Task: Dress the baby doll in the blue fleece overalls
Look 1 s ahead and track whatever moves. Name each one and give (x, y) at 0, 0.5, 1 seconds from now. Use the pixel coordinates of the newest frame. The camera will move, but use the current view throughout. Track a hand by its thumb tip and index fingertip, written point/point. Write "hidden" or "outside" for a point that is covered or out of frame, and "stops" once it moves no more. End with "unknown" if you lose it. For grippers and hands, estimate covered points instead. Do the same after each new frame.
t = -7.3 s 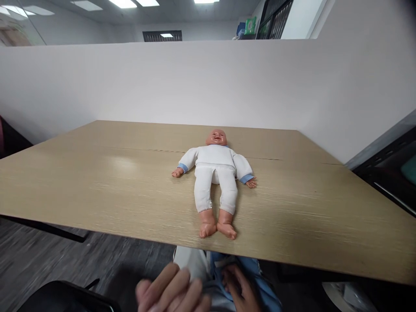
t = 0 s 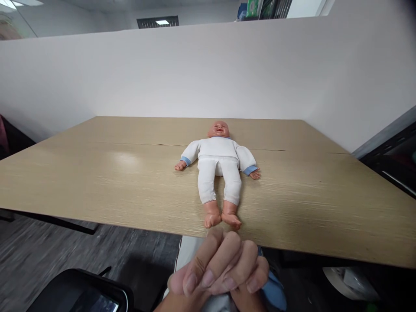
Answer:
left hand: (154, 295)/(185, 291) (227, 232)/(245, 206) (163, 265)/(225, 225)

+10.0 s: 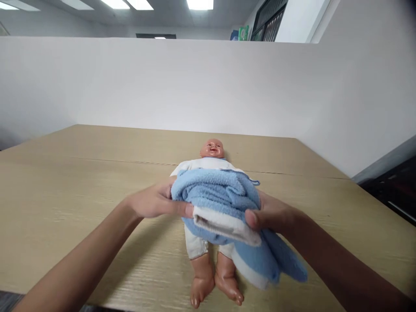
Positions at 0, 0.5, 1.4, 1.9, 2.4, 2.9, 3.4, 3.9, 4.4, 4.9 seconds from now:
blue fleece overalls: (226, 212) (224, 266) (214, 233) (214, 258) (210, 257) (211, 231) (212, 239) (214, 245) (222, 239) (231, 237)
left hand: (200, 215)/(208, 211) (208, 291)/(207, 250) (197, 226)/(196, 222) (196, 262)/(195, 256) (197, 265)/(198, 245) (181, 224)/(185, 216) (188, 227)/(185, 196) (219, 245)/(218, 220) (224, 242)/(227, 224) (228, 254)/(233, 236)
right hand: (247, 222)/(205, 199) (216, 259)/(210, 235) (214, 216)/(222, 226) (216, 258)/(227, 263) (211, 263)/(205, 252) (210, 239)/(206, 218) unknown

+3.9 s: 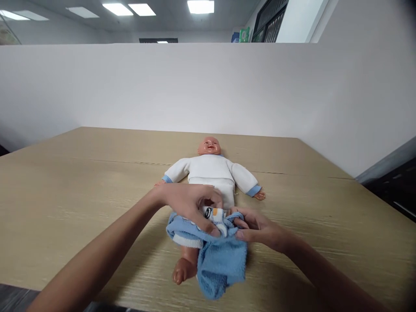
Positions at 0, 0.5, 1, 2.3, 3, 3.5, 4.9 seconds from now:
blue fleece overalls: (211, 243) (220, 237) (228, 235) (233, 231) (231, 226) (227, 224) (246, 262)
left hand: (216, 242)/(215, 219) (221, 239)/(225, 222) (224, 251)/(230, 234) (219, 242)/(234, 233) (233, 232)/(241, 236) (240, 220)/(242, 220) (232, 254)/(232, 227)
right hand: (238, 238)/(238, 231) (251, 236)/(227, 219) (258, 224)/(241, 219) (259, 227)/(233, 211) (254, 218)/(247, 223) (242, 218)/(232, 200) unknown

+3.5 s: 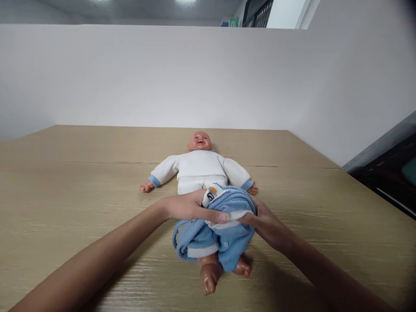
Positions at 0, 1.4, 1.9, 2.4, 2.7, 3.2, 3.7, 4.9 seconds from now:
blue fleece overalls: (218, 225) (239, 263) (225, 258) (222, 252) (219, 238) (213, 232) (204, 216) (200, 205)
left hand: (232, 221)/(235, 219) (225, 256)/(224, 226) (223, 261)/(224, 223) (218, 253)/(226, 218) (213, 247)/(219, 220) (202, 248)/(203, 215) (182, 206)/(183, 196) (180, 176)/(181, 177)

